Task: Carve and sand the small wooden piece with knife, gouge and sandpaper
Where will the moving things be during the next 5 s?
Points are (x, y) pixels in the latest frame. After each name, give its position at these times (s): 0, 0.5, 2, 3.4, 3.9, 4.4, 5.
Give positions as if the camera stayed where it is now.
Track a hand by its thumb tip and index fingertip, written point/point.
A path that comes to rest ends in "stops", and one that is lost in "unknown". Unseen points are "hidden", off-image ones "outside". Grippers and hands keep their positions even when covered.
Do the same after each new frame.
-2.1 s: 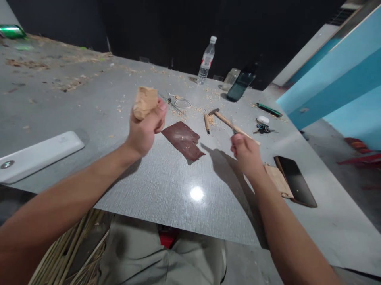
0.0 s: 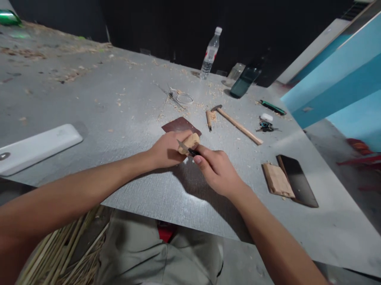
small light wooden block: (189, 143) (188, 138) (186, 137) (188, 134) (185, 128) (185, 154) (194, 141)
yellow utility knife: (198, 156) (203, 153) (204, 153) (235, 136) (235, 134) (237, 140) (237, 140)
wooden-handled carving gouge: (208, 120) (208, 120) (208, 120) (208, 120) (208, 120) (207, 116) (236, 128)
left hand: (189, 152)/(188, 149) (198, 150)/(188, 144) (199, 150)/(190, 142) (199, 149)/(194, 146) (187, 142)/(186, 130) (180, 162)/(181, 159) (191, 142)/(196, 135)
right hand: (192, 156)/(190, 160) (197, 154)/(197, 160) (197, 154)/(200, 161) (230, 139)/(229, 134) (235, 138)/(236, 127) (209, 121)/(208, 116) (226, 131)/(229, 131)

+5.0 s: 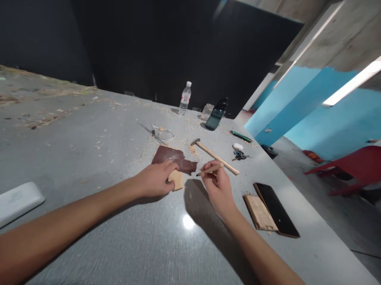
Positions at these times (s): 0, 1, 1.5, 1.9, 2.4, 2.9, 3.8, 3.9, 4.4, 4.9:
small light wooden block: (176, 180) (176, 195) (175, 195) (174, 194) (173, 194) (173, 193) (173, 193) stops
wooden-handled carving gouge: (210, 169) (199, 180) (202, 183) (201, 184) (201, 185) (201, 186) (201, 181) (201, 181) (199, 182) (197, 180)
left hand: (172, 182)/(177, 173) (172, 202)/(181, 188) (174, 199)/(179, 188) (175, 202)/(178, 186) (175, 203)/(176, 186) (174, 200)/(177, 186) (172, 199)/(177, 187) (172, 198)/(177, 187) (173, 204)/(177, 187) (172, 196)/(180, 191)
right hand: (202, 171)/(205, 171) (192, 181)/(188, 180) (190, 186)/(187, 188) (191, 187)/(186, 188) (190, 186)/(186, 190) (189, 189)/(186, 191) (191, 181)/(188, 182) (190, 182)/(187, 183) (188, 186)/(185, 187) (189, 181)/(187, 184)

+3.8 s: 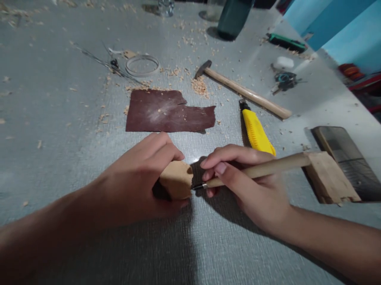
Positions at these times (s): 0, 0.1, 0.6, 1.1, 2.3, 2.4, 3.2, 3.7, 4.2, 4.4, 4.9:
small light wooden block: (177, 180) (177, 180) (178, 180) (181, 184) (182, 183) (182, 185) (181, 185) (180, 186) (180, 187) (179, 188) (180, 191)
wooden-handled carving gouge: (252, 173) (251, 172) (249, 178) (246, 176) (259, 167) (256, 167) (257, 168) (258, 173) (254, 177) (247, 178) (251, 179)
left hand: (177, 188)/(181, 170) (177, 187)/(182, 170) (179, 195)/(182, 168) (173, 190)/(189, 179) (177, 188)/(183, 178) (175, 190)/(186, 179) (185, 192)/(195, 178) (187, 195)/(194, 180) (186, 196)/(192, 183) (186, 197)/(189, 185) (186, 201)/(188, 186)
right hand: (210, 162)/(205, 167) (209, 163)/(203, 170) (204, 172)/(199, 182) (207, 166)/(203, 174) (218, 158)/(219, 173) (218, 155)/(217, 169) (213, 167)/(215, 182) (213, 169)/(214, 185) (209, 172)/(208, 189) (208, 171)/(202, 186) (209, 172)/(206, 189)

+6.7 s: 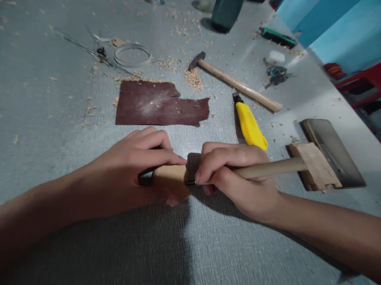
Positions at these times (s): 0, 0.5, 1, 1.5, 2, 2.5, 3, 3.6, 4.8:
small light wooden block: (171, 181) (172, 182) (172, 183) (172, 183) (172, 182) (170, 182) (165, 176) (165, 173) (169, 179)
wooden-handled carving gouge: (246, 173) (249, 177) (246, 171) (248, 179) (243, 176) (244, 182) (239, 175) (233, 179) (235, 178)
left hand: (180, 192)/(188, 171) (181, 193)/(189, 171) (180, 194)/(188, 174) (181, 194)/(187, 175) (180, 193)/(188, 174) (177, 199)/(189, 163) (155, 181)/(186, 154) (162, 184)/(191, 158) (176, 195)/(188, 163)
right hand: (204, 170)/(202, 192) (206, 178)/(210, 205) (207, 173)/(206, 195) (204, 176)/(199, 198) (206, 174)/(195, 189) (206, 179)/(197, 193) (197, 167)/(191, 166) (195, 178)/(192, 176) (199, 173)/(195, 189)

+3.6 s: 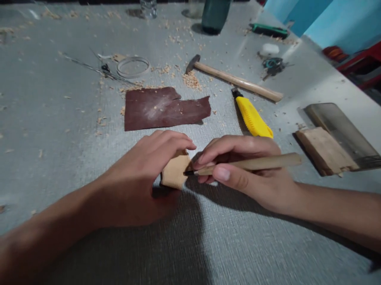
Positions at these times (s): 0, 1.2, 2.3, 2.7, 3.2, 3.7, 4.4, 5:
small light wooden block: (176, 170) (180, 176) stops
wooden-handled carving gouge: (243, 166) (245, 166) (244, 169) (246, 169) (252, 167) (250, 160) (256, 169) (252, 168)
left hand: (173, 182)/(199, 153) (188, 191)/(197, 159) (187, 192)/(197, 159) (188, 191)/(197, 158) (189, 191)/(197, 159) (184, 188)/(183, 170) stops
right hand: (206, 170)/(202, 169) (209, 165)/(207, 180) (208, 164)/(204, 179) (212, 165)/(202, 178) (216, 162)/(207, 175) (218, 152)/(206, 161) (217, 167)/(208, 182) (218, 164)/(209, 176)

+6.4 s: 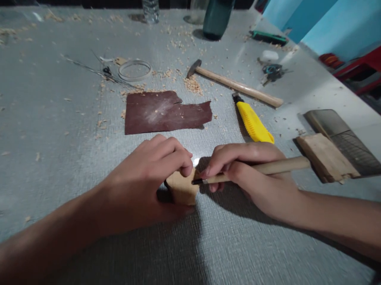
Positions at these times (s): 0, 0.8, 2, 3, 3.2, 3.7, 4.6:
small light wooden block: (182, 187) (181, 186) (181, 187) (177, 187) (174, 187) (177, 177) (177, 180)
wooden-handled carving gouge: (251, 172) (253, 174) (260, 178) (253, 183) (260, 180) (242, 174) (247, 180)
left hand: (186, 199)/(187, 178) (186, 199)/(184, 177) (186, 199)/(184, 179) (186, 196)/(177, 180) (179, 191)/(175, 178) (184, 196)/(178, 162) (180, 192)/(174, 166)
right hand: (214, 167)/(210, 179) (214, 171)/(214, 191) (214, 169)/(215, 193) (216, 174)/(202, 193) (217, 171)/(215, 195) (210, 163)/(200, 172) (208, 169)/(198, 179)

